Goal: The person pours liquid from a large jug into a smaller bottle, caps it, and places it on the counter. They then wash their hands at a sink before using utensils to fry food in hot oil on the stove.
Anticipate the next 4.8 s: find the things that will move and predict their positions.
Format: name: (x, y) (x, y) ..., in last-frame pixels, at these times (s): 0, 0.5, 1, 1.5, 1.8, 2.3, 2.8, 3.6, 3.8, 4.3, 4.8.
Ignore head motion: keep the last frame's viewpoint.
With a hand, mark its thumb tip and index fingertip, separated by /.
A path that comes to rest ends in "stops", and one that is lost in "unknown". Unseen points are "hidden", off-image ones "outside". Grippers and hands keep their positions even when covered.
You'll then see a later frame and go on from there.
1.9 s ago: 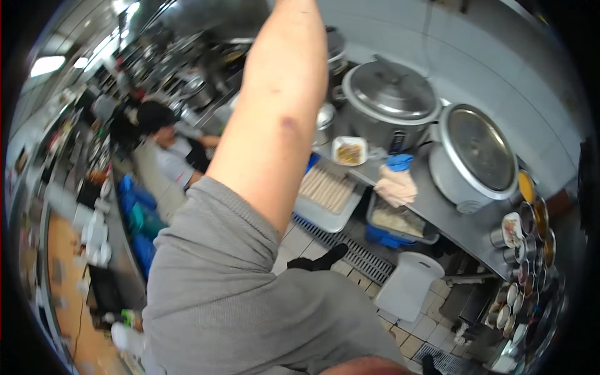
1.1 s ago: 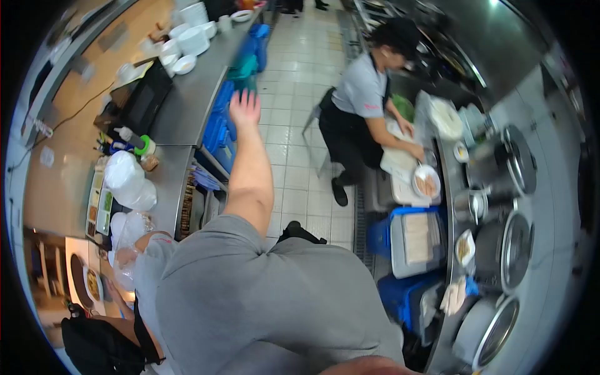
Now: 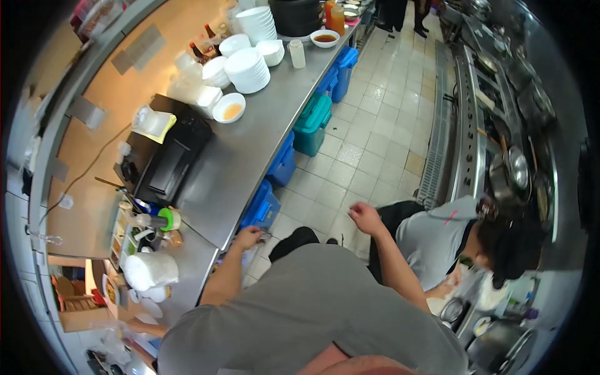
translucent white squeeze bottle: (297, 53) (297, 53) (297, 53) (297, 52) (299, 48) (304, 46) stops
translucent squeeze bottle nozzle cap: hidden (292, 46) (292, 46) (298, 39) (302, 34) (309, 25) (307, 36) stops
left hand: (261, 231)/(260, 229) (296, 94)/(295, 91) (303, 54)/(284, 48) (307, 48)/(290, 48) (307, 43)/(292, 43) (314, 41)/(302, 41) (315, 41)/(303, 39) (314, 44)/(302, 41) stops
right hand: (351, 210)/(353, 207) (377, 155)/(380, 156) (345, 57)/(345, 58) (294, 41)/(287, 43) (298, 39)/(291, 38) (316, 21)/(306, 19) (314, 30)/(305, 30) (310, 32)/(308, 34) (311, 34)/(306, 36) (311, 30)/(304, 34) (308, 34)/(304, 35)

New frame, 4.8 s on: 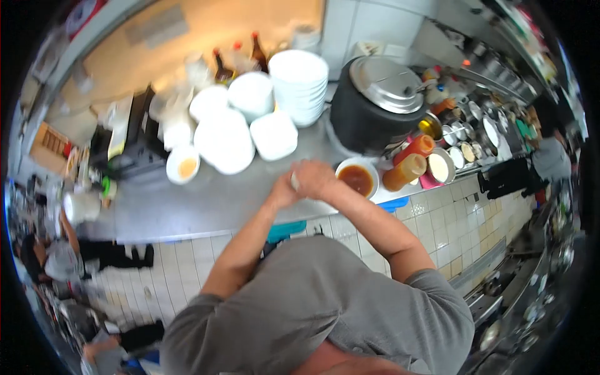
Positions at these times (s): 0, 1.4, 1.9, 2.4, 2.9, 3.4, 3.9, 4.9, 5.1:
translucent squeeze bottle nozzle cap: (295, 180) (292, 190) (287, 193) (288, 187) (291, 184) (292, 177) stops
right hand: (298, 184)/(299, 176) (293, 194)/(286, 183) (289, 198)/(279, 186) (287, 197)/(279, 173) (284, 191)/(281, 184) (284, 179)/(285, 172) (289, 180)/(291, 174) (294, 185)/(295, 180) (294, 181)/(295, 176)

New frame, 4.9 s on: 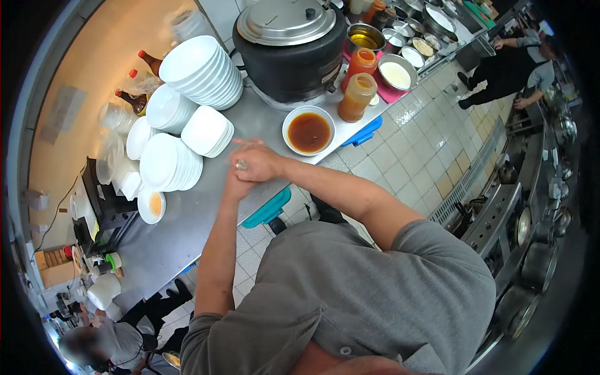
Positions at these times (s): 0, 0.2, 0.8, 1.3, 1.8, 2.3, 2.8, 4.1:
left hand: (263, 173)/(252, 150) (260, 164)/(246, 149) (261, 167)/(246, 149) (262, 161)/(245, 146) (260, 167)/(250, 150) (253, 160)/(242, 146) (257, 181)/(250, 162) (257, 176)/(243, 157)
right hand: (240, 173)/(240, 167) (238, 169)/(238, 163) (236, 167)/(236, 162) (233, 164)/(234, 157) (236, 167)/(233, 161) (229, 162)/(230, 155) (235, 182)/(221, 168) (233, 179)/(229, 167)

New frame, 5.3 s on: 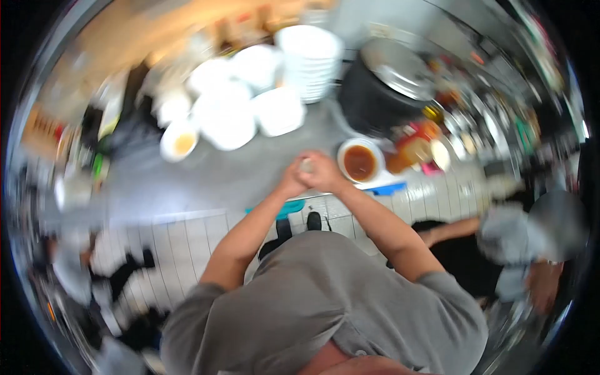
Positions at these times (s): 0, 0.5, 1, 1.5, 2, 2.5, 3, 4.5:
translucent white squeeze bottle: (307, 169) (319, 187) (467, 151) (462, 93) (448, 95) (459, 97) (459, 97) hidden
translucent squeeze bottle nozzle cap: (307, 165) (328, 180) (488, 145) (469, 87) (457, 83) (466, 88) (466, 88) hidden
left hand: (317, 179)/(313, 157) (305, 197)/(304, 172) (267, 173)/(261, 164) (329, 161)/(319, 154) (336, 176)/(319, 170) (363, 123)/(344, 107) (459, 120)/(456, 106) (477, 188)/(475, 186)
right hand: (300, 172)/(301, 156) (320, 192)/(331, 173) (474, 146)/(485, 136) (466, 88)/(474, 85) (450, 90)/(454, 84) (475, 114)/(476, 114) (411, 297)/(408, 298) (468, 274)/(466, 275)

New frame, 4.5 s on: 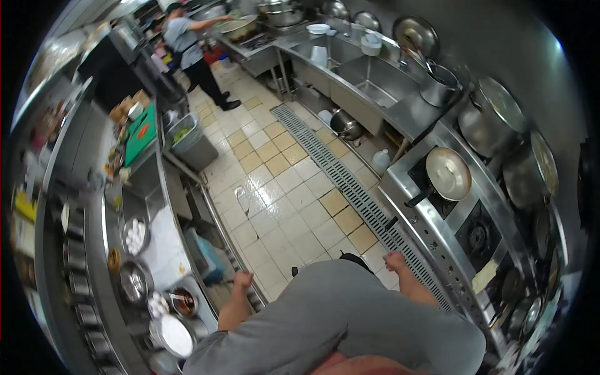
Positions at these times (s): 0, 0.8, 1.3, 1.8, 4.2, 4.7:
left hand: (251, 272)/(249, 271) (246, 220)/(243, 221) (232, 100)/(230, 102) (268, 53)/(266, 53) unknown
right hand: (383, 255)/(386, 260) (307, 99)/(308, 101) (303, 66)/(303, 68) (341, 38)/(342, 42) unknown

